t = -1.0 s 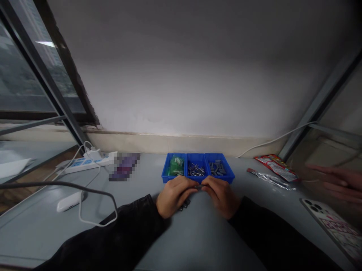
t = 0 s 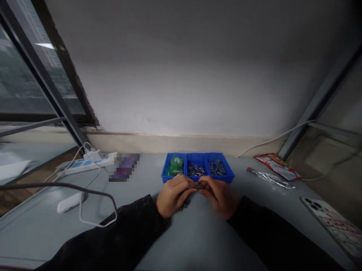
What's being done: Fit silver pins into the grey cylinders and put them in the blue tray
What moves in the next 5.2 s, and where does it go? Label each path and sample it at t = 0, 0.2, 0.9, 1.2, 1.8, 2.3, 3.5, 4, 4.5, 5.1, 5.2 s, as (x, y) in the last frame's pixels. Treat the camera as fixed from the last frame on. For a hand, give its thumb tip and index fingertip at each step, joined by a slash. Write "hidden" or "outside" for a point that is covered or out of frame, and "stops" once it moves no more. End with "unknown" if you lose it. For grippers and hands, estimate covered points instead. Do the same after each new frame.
grey metal cylinder: (200, 186) (199, 186) (199, 185) (218, 164) (223, 164) (224, 164) hidden hidden hidden hidden hidden
left hand: (195, 191)/(198, 189) (195, 191)/(198, 188) (194, 189)/(197, 187) (187, 188)/(188, 190) (186, 199)/(186, 196) (186, 198)/(188, 195) (188, 195)/(187, 194) (190, 196)/(190, 193) stops
right hand: (200, 189)/(200, 187) (201, 188)/(201, 188) (203, 185)/(202, 185) (219, 166)/(218, 164) (222, 164)/(225, 167) (222, 166)/(225, 169) (222, 163)/(218, 164) (217, 165)/(212, 155) stops

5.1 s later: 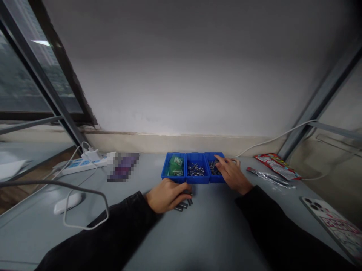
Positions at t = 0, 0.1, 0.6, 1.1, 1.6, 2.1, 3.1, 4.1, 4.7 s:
right hand: (218, 164)/(214, 156) (217, 164)/(214, 155) (215, 165)/(212, 156) (216, 166)/(211, 157) (214, 167)/(209, 162) (215, 162)/(207, 163) (211, 160)/(209, 162) stops

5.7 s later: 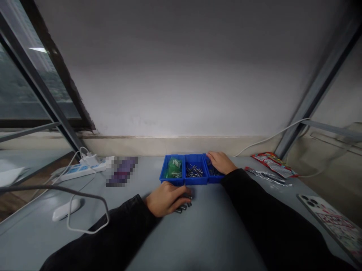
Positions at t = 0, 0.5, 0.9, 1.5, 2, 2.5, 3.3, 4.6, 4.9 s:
grey metal cylinder: hidden hidden hidden (190, 186) (188, 185) (188, 185) (188, 185) (210, 163) hidden
left hand: (189, 202)/(190, 197) (189, 200)/(190, 196) (187, 193)/(188, 192) (185, 191)/(188, 188) (185, 189)/(187, 185) (185, 189)/(188, 184) (186, 190)/(189, 185) (183, 187)/(190, 183) (183, 187)/(190, 183)
right hand: (207, 154)/(209, 160) (206, 155)/(208, 162) (202, 172)/(201, 175) (190, 188)/(190, 187) (190, 187)/(189, 187) (191, 185)/(191, 185) (191, 185)/(191, 186) (213, 163)/(211, 164) (213, 162)/(209, 162)

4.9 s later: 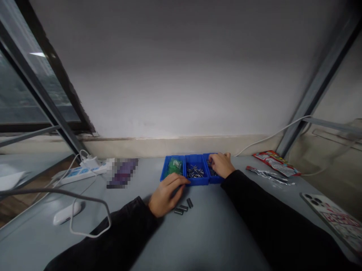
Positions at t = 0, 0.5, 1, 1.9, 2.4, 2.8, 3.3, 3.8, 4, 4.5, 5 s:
grey metal cylinder: (189, 203) (189, 203) (189, 203) (189, 190) (190, 190) (191, 189) (192, 191) stops
left hand: (184, 188)/(191, 184) (186, 190)/(192, 187) (187, 190)/(188, 191) (191, 195)/(191, 192) stops
right hand: (214, 162)/(210, 162) (218, 162)/(219, 163) (192, 216)/(190, 201) (193, 196)/(189, 192) (194, 192)/(193, 190) (196, 191)/(194, 189) (196, 192)/(195, 190) (194, 195)/(194, 189) (195, 194)/(195, 192) (193, 197)/(194, 189) (193, 197)/(194, 191)

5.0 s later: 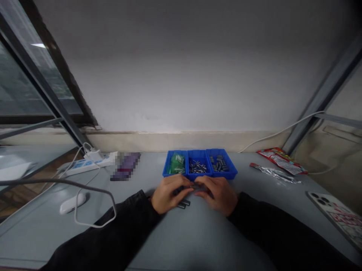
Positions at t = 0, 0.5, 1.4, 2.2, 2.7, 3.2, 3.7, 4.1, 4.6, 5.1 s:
grey metal cylinder: (181, 206) (181, 206) hidden (182, 204) (193, 195) (192, 186) stops
left hand: (192, 191)/(194, 188) (192, 191)/(195, 188) (192, 205)/(190, 205) (183, 216)/(182, 200) (191, 206)/(187, 201) (190, 191)/(192, 189) (191, 193)/(193, 185) (191, 192)/(192, 184) (191, 193)/(192, 187) (190, 191)/(192, 187)
right hand: (196, 191)/(197, 186) (197, 190)/(197, 186) (217, 161)/(215, 160) (195, 198)/(193, 194) (195, 195)/(196, 194) (197, 188)/(193, 186) (196, 187)/(196, 188) (196, 186)/(197, 192) (195, 188)/(195, 187) (195, 189)/(195, 187)

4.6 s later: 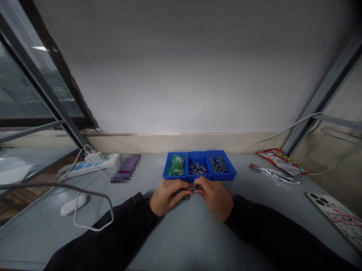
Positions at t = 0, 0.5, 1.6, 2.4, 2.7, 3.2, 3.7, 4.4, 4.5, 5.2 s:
grey metal cylinder: (192, 189) (192, 188) (192, 189) (194, 189) (194, 190) (195, 190) (212, 164) hidden hidden hidden
grey metal cylinder: (187, 197) (187, 197) (187, 197) (187, 197) (187, 197) (187, 197) hidden hidden hidden (192, 192)
left hand: (190, 194)/(191, 188) (189, 192)/(191, 188) (190, 193)/(191, 189) (190, 193)/(191, 190) (190, 194)/(193, 189) (190, 193)/(192, 190) (191, 200)/(190, 195) (190, 202)/(189, 200) (191, 198)/(191, 196) (190, 196)/(194, 192)
right hand: (195, 189)/(195, 188) (195, 190)/(195, 188) (195, 191)/(195, 190) (195, 190)/(196, 189) (194, 192)/(196, 190) (193, 192)/(195, 191) (212, 166)/(213, 165) (224, 156)/(223, 155) (219, 161)/(217, 161) (196, 195)/(195, 191)

